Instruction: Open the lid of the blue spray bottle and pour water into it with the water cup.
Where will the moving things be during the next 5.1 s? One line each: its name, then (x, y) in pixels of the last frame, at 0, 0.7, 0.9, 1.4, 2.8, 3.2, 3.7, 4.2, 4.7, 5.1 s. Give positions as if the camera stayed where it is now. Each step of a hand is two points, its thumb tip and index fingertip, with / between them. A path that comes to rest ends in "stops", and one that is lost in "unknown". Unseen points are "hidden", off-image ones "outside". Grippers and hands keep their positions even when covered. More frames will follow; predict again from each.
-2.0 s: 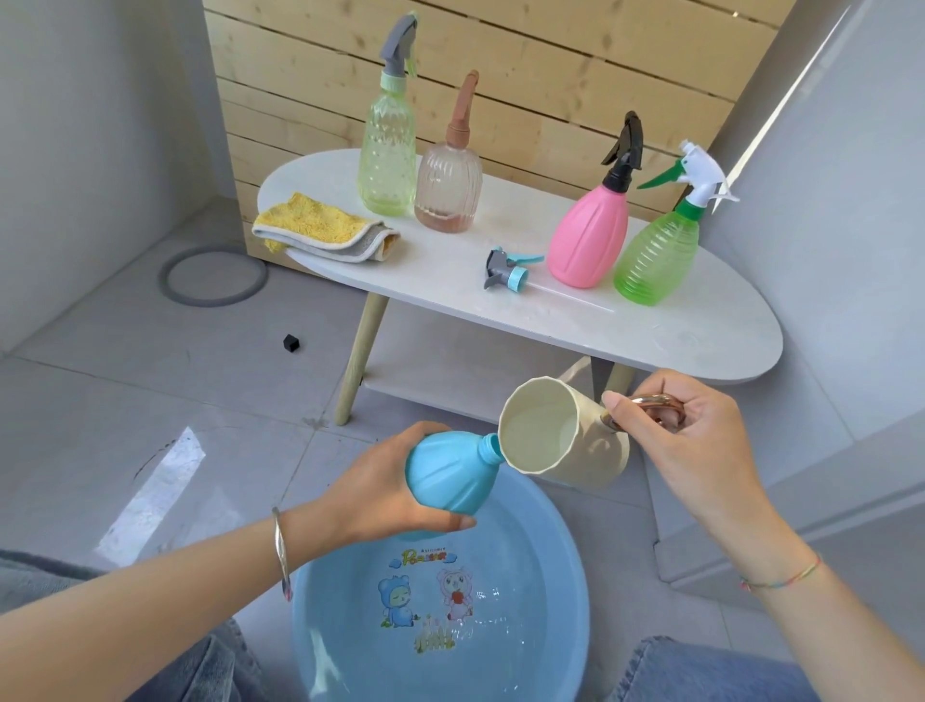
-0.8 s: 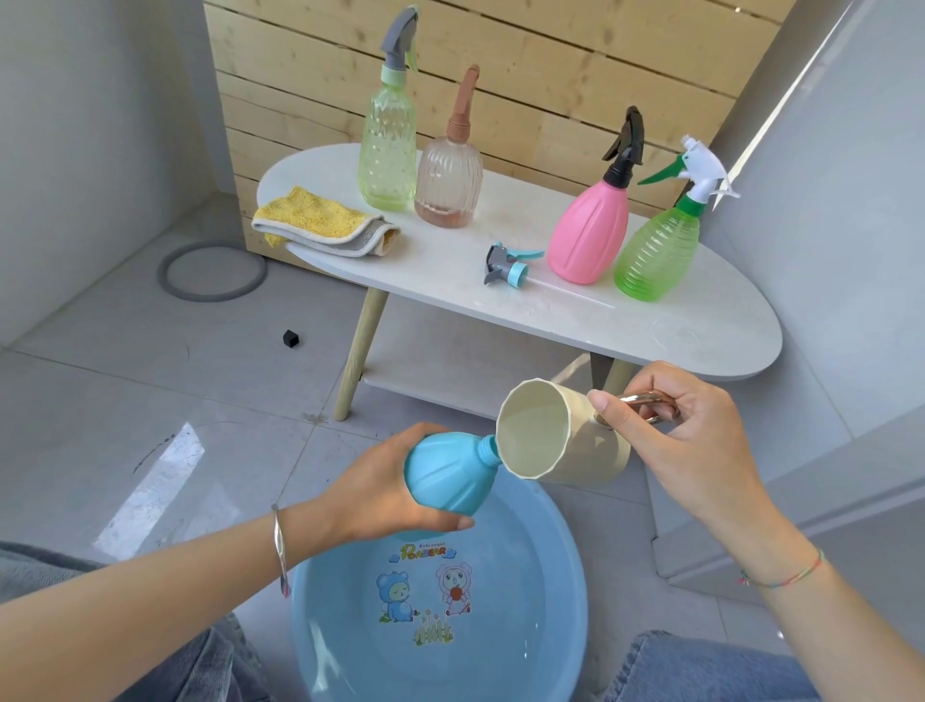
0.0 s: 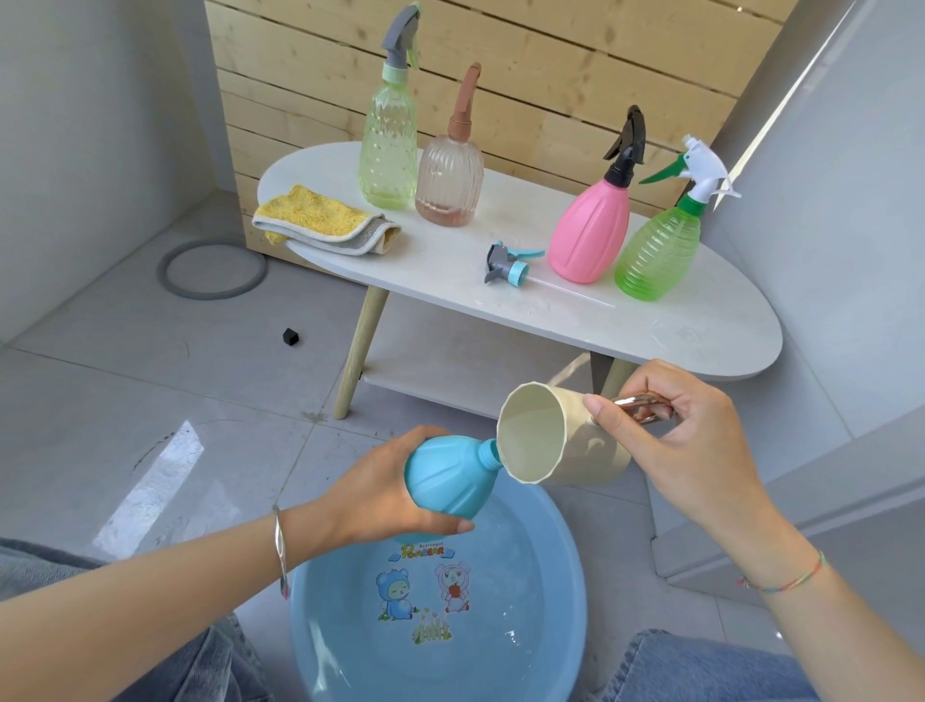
blue spray bottle: (451, 475) (452, 480) (452, 482) (452, 487) (453, 495) (452, 496) (453, 501) (450, 496) (429, 481) (424, 480)
cream cup with metallic handle: (561, 434) (561, 439) (561, 440) (560, 445) (555, 445) (551, 442) (547, 437) (542, 433) (523, 436) (494, 516)
left hand: (470, 525)/(458, 438) (472, 532)/(459, 446) (472, 534)/(459, 448) (474, 540)/(459, 454) (472, 548)/(461, 462) (472, 547)/(461, 464) (474, 550)/(462, 468) (473, 545)/(460, 463) (453, 523)/(435, 448) (448, 514)/(428, 446)
right hand: (586, 399)/(626, 427) (582, 403)/(623, 431) (581, 405)/(621, 430) (580, 409)/(619, 431) (571, 415)/(606, 436) (563, 420)/(597, 438) (556, 425)/(594, 443) (548, 431)/(585, 445) (575, 396)/(586, 422) (511, 476)/(523, 504)

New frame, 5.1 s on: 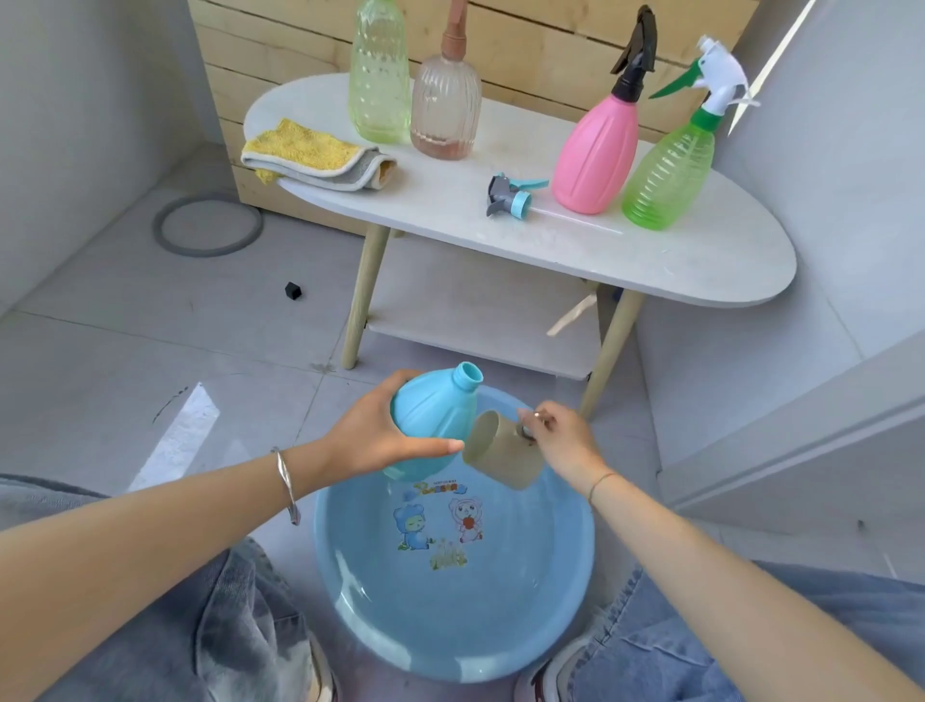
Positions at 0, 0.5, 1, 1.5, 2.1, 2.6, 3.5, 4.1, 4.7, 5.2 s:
blue spray bottle: (434, 412) (429, 409) (427, 410) (429, 387) (434, 371) (447, 385) (454, 399) (452, 405) stops
cream cup with metallic handle: (503, 449) (497, 516) (491, 530) (488, 500) (547, 369) (562, 353) (560, 366) (558, 369) stops
left hand: (458, 443)/(436, 381) (454, 439)/(433, 376) (458, 441)/(434, 378) (456, 416)/(431, 355) (463, 407)/(434, 338) (476, 423)/(455, 352) (479, 443)/(459, 366) (474, 447)/(457, 371) (474, 454)/(456, 377) (477, 455)/(457, 379)
right hand: (519, 410)/(532, 436) (509, 492)/(528, 508) (503, 507)/(525, 521) (520, 472)/(532, 489) (613, 343)/(631, 375) (632, 312)/(680, 349) (618, 318)/(650, 351) (615, 317)/(655, 352) (604, 317)/(638, 356) (603, 320)/(643, 359)

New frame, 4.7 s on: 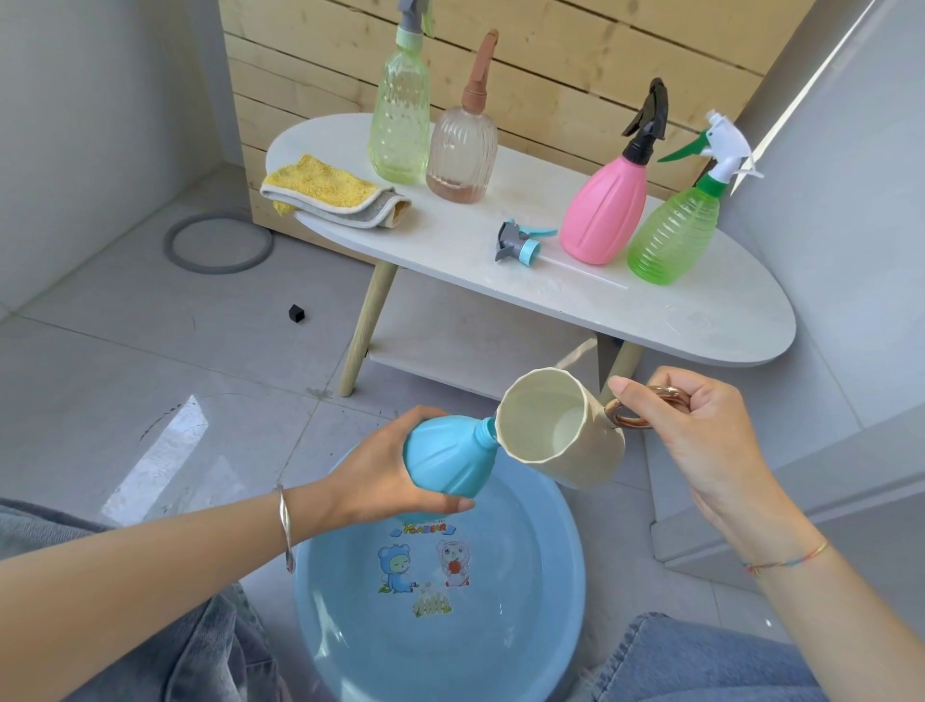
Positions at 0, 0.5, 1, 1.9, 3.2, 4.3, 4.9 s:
blue spray bottle: (449, 456) (450, 458) (451, 459) (452, 464) (452, 470) stops
left hand: (469, 503)/(455, 421) (472, 507)/(456, 423) (472, 511)/(458, 422) (472, 514)/(458, 428) (471, 522)/(458, 435) stops
right hand: (609, 375)/(641, 419) (607, 379)/(646, 422) (606, 381)/(641, 422) (605, 383)/(637, 421) (597, 387)/(629, 419) stops

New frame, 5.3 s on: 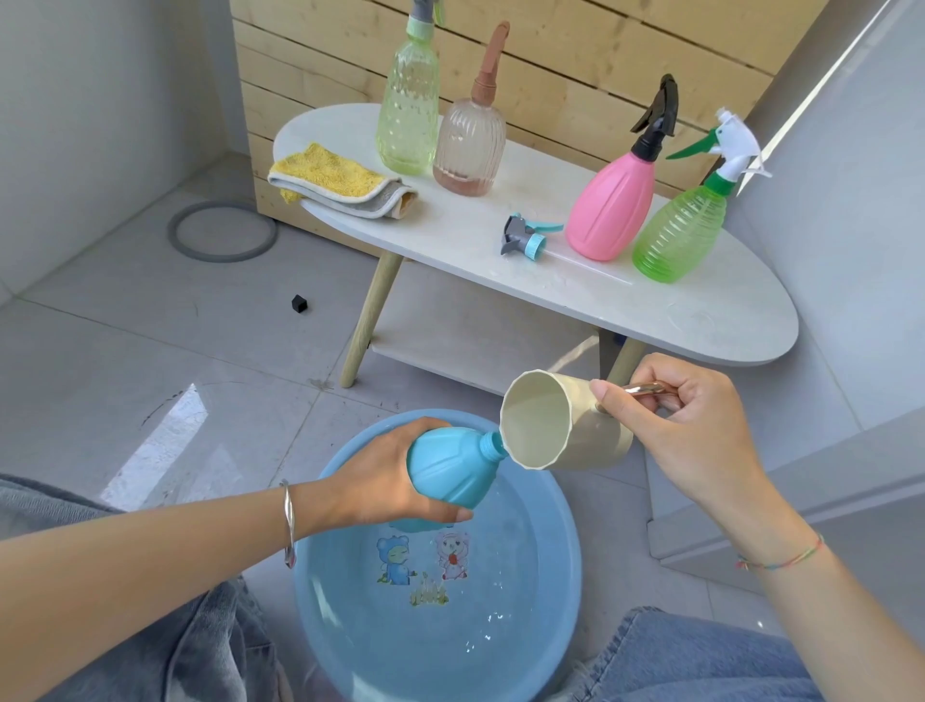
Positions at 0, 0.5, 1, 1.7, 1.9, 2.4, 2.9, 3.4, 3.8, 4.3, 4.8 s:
blue spray bottle: (454, 466) (453, 467) (452, 466) (451, 469) (452, 468) (451, 468) (450, 467) (449, 468) (447, 469) (442, 463) (432, 473)
cream cup with metallic handle: (564, 421) (559, 420) (558, 420) (554, 416) (553, 415) (552, 409) (550, 404) (546, 401) (545, 402) (542, 448) (485, 577)
right hand: (594, 383)/(636, 418) (587, 386)/(637, 419) (590, 388)/(636, 422) (587, 392)/(630, 420) (585, 390)/(630, 420) (581, 394)/(626, 422) (576, 396)/(619, 422) (568, 401)/(611, 426) (563, 400)/(604, 428) (581, 407)/(596, 439) (501, 543)/(518, 568)

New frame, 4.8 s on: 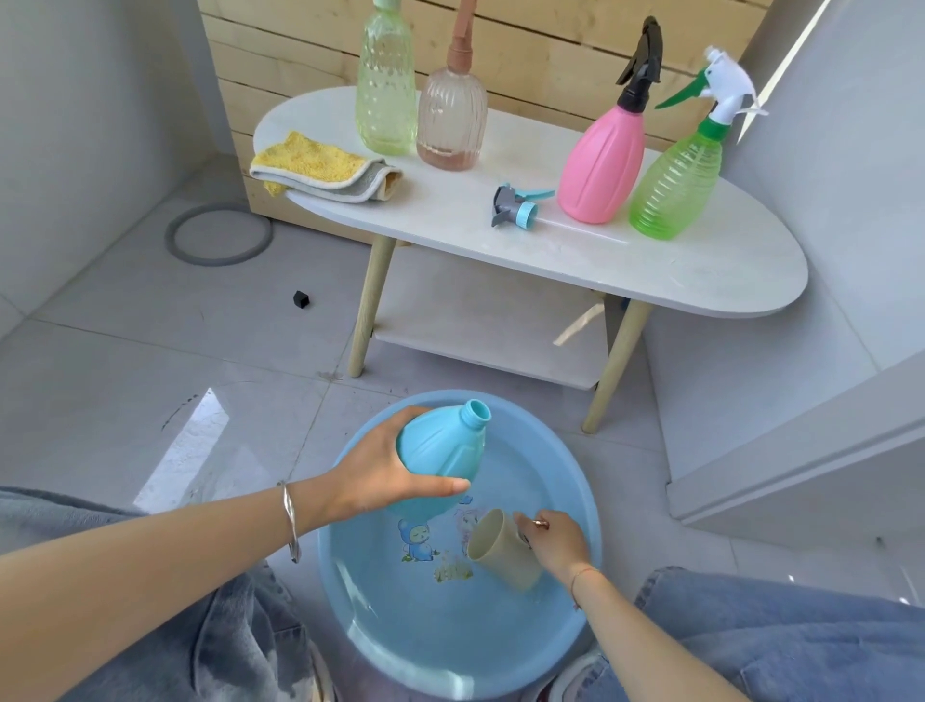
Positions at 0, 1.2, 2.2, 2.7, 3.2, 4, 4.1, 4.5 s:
blue spray bottle: (439, 450) (431, 417) (447, 412) (451, 420) (450, 425) (450, 437) stops
cream cup with metallic handle: (504, 549) (510, 522) (559, 379) (557, 388) (557, 393) (557, 400) stops
left hand: (465, 481)/(448, 414) (458, 448)/(433, 392) (475, 456)/(452, 380) (477, 467)/(454, 388) (474, 472)/(454, 392) (475, 483)/(455, 403) stops
right hand: (518, 515)/(537, 538) (534, 504)/(560, 519) (630, 339)/(681, 382) (621, 342)/(660, 381) (611, 341)/(654, 379) (600, 342)/(641, 383) stops

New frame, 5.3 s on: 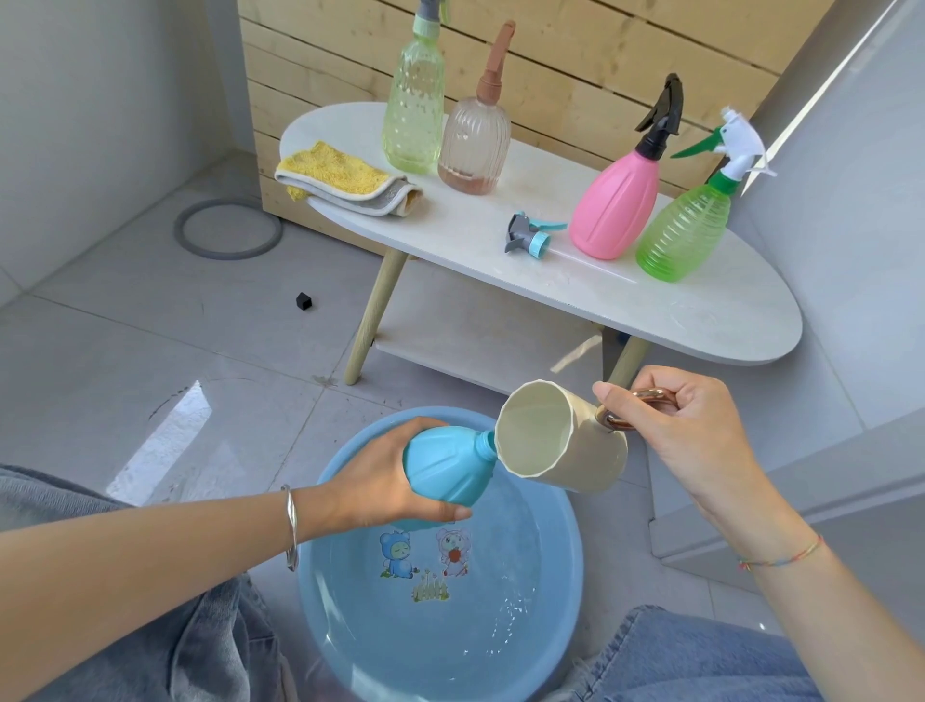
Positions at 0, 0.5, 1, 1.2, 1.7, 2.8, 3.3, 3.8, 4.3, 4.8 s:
cream cup with metallic handle: (559, 436) (560, 438) (560, 435) (562, 432) (562, 429) (559, 426) (553, 418) (548, 409) (544, 411) (535, 416)
left hand: (467, 512)/(456, 433) (467, 515)/(457, 436) (467, 519)/(457, 440) (466, 517)/(456, 440) (468, 516)/(457, 442) (469, 523)/(459, 448) (470, 519)/(458, 446) (469, 515)/(457, 444) (468, 511)/(456, 442) (466, 493)/(444, 423)
right hand: (591, 382)/(625, 421) (583, 382)/(624, 420) (587, 384)/(625, 423) (589, 383)/(627, 421) (587, 385)/(629, 419) (574, 392)/(626, 421) (574, 395)/(616, 421) (560, 399)/(607, 424) (558, 400)/(605, 427) (586, 387)/(589, 417)

